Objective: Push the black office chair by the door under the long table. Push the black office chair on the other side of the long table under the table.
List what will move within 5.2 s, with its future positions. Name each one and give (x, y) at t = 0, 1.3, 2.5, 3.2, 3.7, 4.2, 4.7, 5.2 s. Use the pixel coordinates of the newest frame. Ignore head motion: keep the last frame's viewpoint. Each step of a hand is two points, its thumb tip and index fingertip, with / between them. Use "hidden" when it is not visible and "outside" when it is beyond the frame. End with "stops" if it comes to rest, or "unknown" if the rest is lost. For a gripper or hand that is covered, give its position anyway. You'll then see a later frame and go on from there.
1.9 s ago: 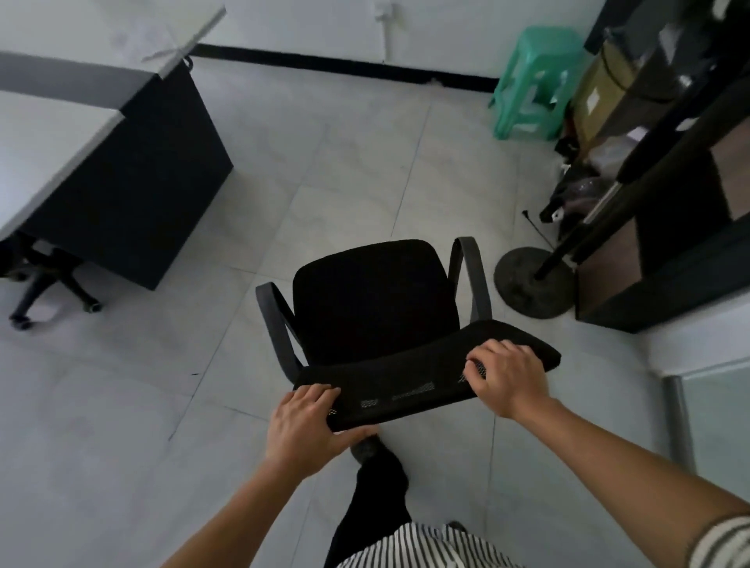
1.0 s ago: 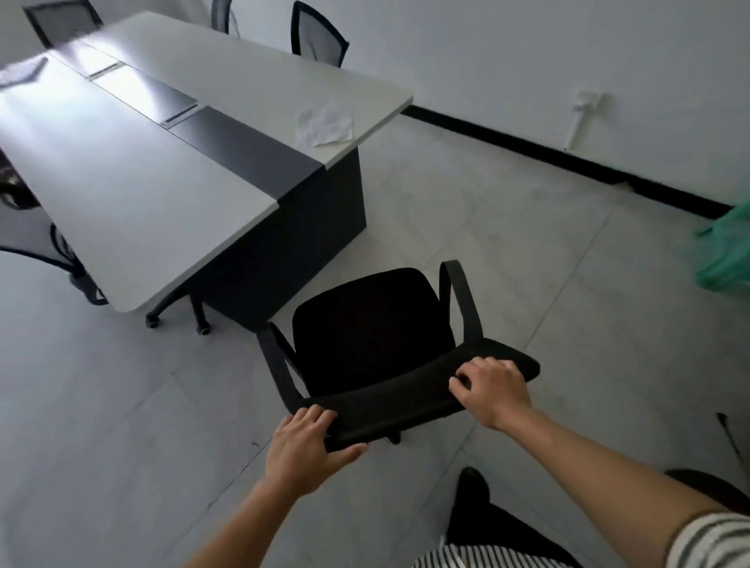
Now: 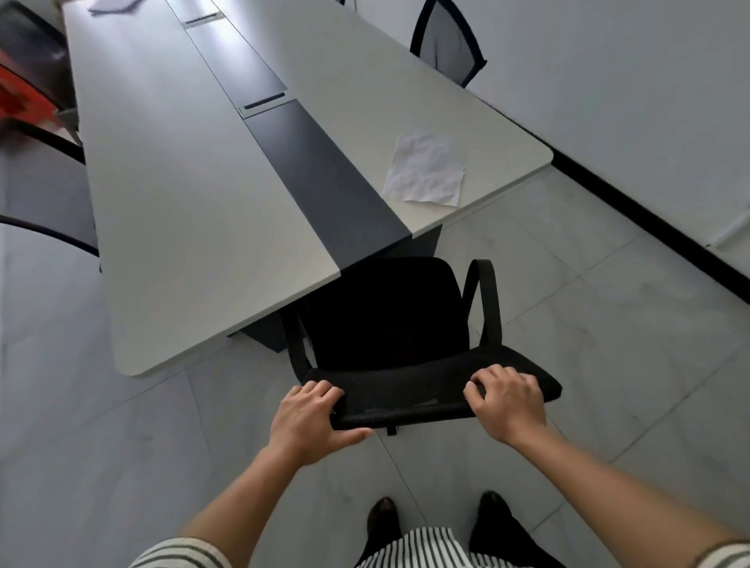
black mesh office chair: (404, 357) (425, 340) (205, 220) stops
black mesh office chair: (47, 190) (47, 190) (47, 190) (47, 190) (47, 190) (47, 190) (46, 179) outside
left hand: (374, 428)/(344, 393) (439, 374)/(424, 381) outside outside outside outside outside outside
right hand: (471, 380)/(472, 382) (534, 302)/(530, 307) outside/(71, 473) outside outside outside outside outside

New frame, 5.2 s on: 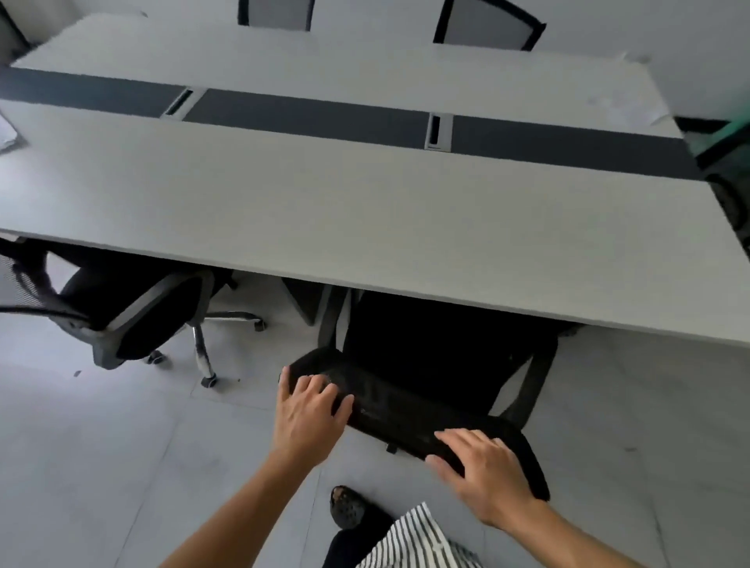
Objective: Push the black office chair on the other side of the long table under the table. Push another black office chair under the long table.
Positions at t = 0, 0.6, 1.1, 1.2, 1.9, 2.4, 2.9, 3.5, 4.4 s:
black mesh office chair: (422, 392) (428, 386) (432, 362) (431, 364) (421, 338) stops
black mesh office chair: (117, 299) (117, 299) (117, 299) (117, 299) (117, 299) (117, 299) (117, 299) (117, 299) (54, 317)
left hand: (351, 397)/(340, 406) (371, 398)/(355, 410) (370, 317)/(357, 330) (369, 319)/(356, 330) (273, 414)/(278, 413) outside outside outside outside
right hand: (430, 457)/(433, 425) (538, 424)/(536, 435) (524, 348)/(524, 355) (522, 348)/(523, 357) (411, 358)/(406, 357) (174, 443)/(166, 443) outside outside outside

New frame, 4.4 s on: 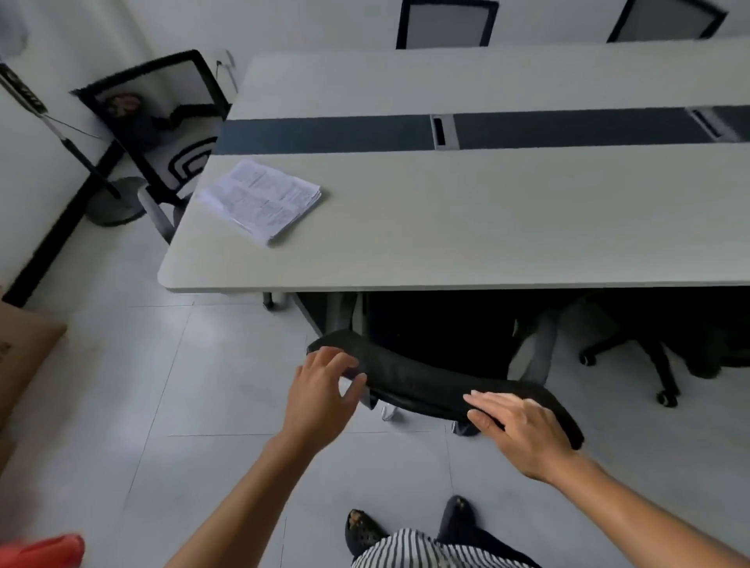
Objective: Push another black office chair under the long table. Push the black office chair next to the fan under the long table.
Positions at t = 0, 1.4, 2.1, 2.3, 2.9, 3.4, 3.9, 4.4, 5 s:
black mesh office chair: (439, 369) (414, 337) outside stops
left hand: (361, 373)/(358, 366) (355, 287)/(344, 301) (265, 467)/(271, 464) outside outside outside outside outside outside
right hand: (474, 410)/(463, 394) (493, 286)/(498, 303) (369, 345)/(363, 344) (298, 388)/(295, 387) (86, 388)/(79, 389) outside outside outside (57, 55)/(57, 53)

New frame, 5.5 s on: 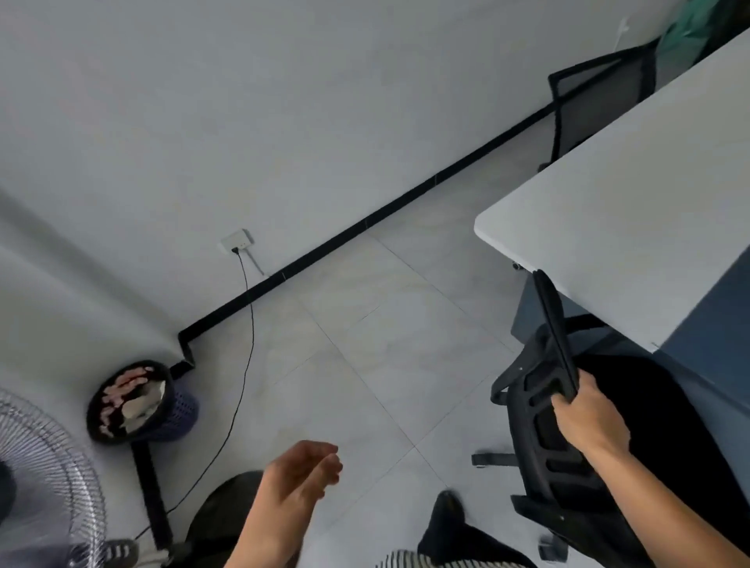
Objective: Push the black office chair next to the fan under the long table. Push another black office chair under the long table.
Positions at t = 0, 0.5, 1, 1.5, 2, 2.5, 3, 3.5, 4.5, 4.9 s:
black mesh office chair: (580, 427) (570, 457) (538, 471) (594, 454) (611, 444) (601, 447) stops
left hand: (340, 465)/(341, 460) (398, 401)/(400, 400) (473, 443)/(463, 439) (564, 417)/(531, 423) (577, 377)/(548, 383) (497, 345)/(495, 342) (250, 269)/(256, 271) (285, 174)/(290, 173) (386, 48)/(390, 47) (439, 26)/(442, 26)
right hand: (555, 394)/(571, 374) (537, 463)/(547, 437) (587, 547)/(590, 552) outside outside (635, 416)/(629, 419) (405, 292)/(400, 290) (409, 193)/(405, 190) (453, 81)/(451, 76) (503, 57)/(501, 56)

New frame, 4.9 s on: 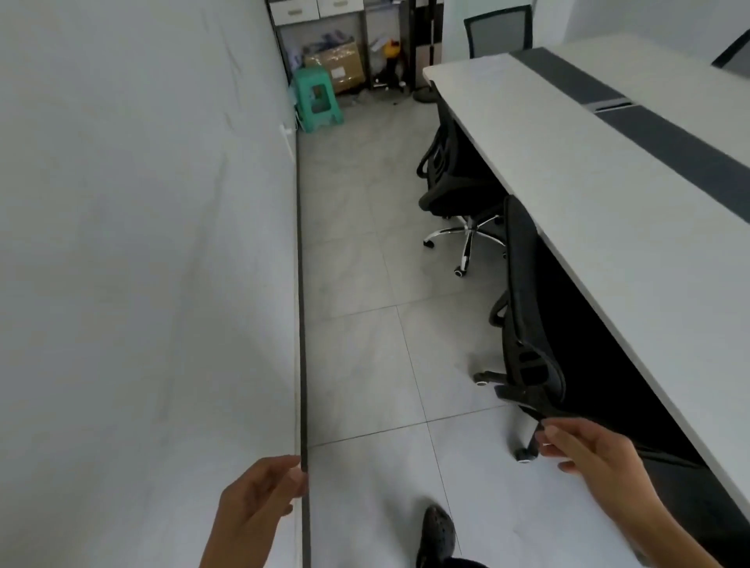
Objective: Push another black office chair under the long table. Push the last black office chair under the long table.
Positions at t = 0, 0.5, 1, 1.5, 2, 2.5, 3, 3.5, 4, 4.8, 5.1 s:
black mesh office chair: (548, 334) (548, 334) (518, 287) (513, 309) (510, 295) (545, 315) (553, 315) (457, 124) stops
left hand: (296, 474)/(304, 465) (296, 278)/(299, 274) (346, 189)/(346, 192) (383, 181)/(386, 187) (469, 225)/(469, 234) (520, 248)/(501, 254) (536, 231)/(516, 238) (446, 186)/(445, 189) (310, 155)/(314, 157) (338, 90)/(341, 90) (354, 65)/(355, 66)
right hand: (550, 436)/(540, 432) (465, 274)/(463, 271) (487, 239)/(520, 236) (480, 256)/(491, 254) (508, 316)/(508, 330) (601, 354)/(588, 367) (611, 346)/(595, 356) (518, 226)/(517, 228) (404, 171)/(401, 169) (417, 92)/(415, 89) (412, 82)/(412, 80)

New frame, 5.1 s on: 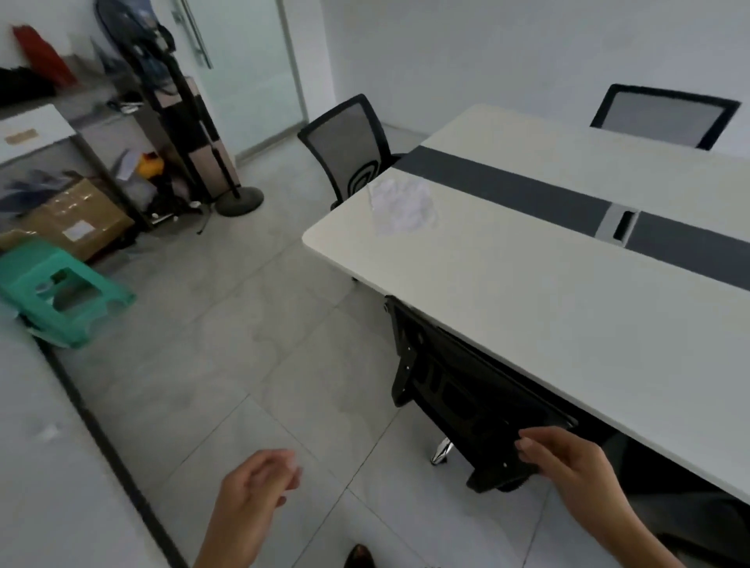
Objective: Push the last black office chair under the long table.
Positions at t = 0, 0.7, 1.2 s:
black mesh office chair: (475, 398) (468, 413) (469, 425)
left hand: (297, 462)/(298, 461) (440, 329)/(430, 331) (446, 321)/(430, 352)
right hand: (518, 445)/(516, 440) (525, 397)/(551, 445) (592, 378)/(604, 414)

